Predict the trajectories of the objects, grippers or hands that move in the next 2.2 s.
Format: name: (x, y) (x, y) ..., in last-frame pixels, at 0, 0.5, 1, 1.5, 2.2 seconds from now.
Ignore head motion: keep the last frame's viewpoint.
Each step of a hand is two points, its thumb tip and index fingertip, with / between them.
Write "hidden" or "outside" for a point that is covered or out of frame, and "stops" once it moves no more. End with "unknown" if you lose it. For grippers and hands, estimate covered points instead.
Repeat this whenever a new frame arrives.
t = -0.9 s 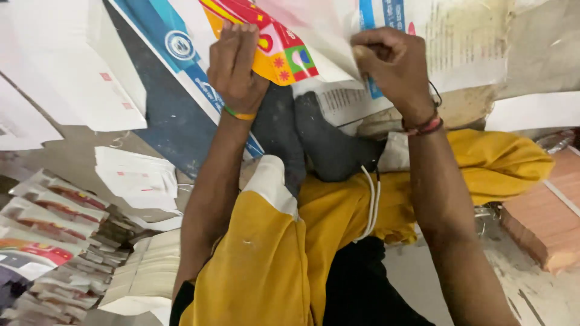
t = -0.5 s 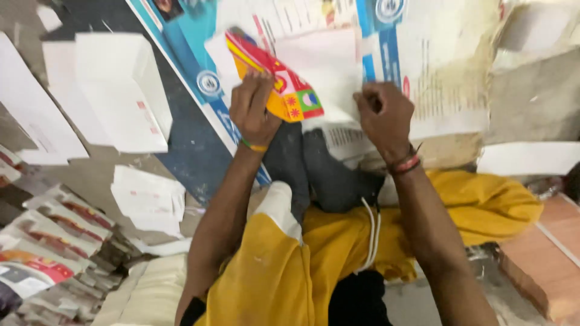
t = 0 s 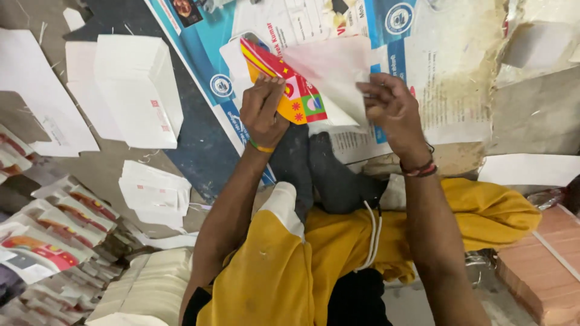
stack of colorful printed paper sheets with white backs: (310, 80) (308, 71) (308, 61) (302, 71) (297, 70)
left hand: (282, 94)/(282, 80) (279, 90)/(281, 72) (267, 79)/(275, 65) (264, 91)/(271, 75) (263, 97)/(268, 80)
right hand: (355, 110)/(365, 84) (358, 104)/(363, 89) (356, 89)/(366, 71) (350, 90)/(360, 69) (350, 89)/(352, 74)

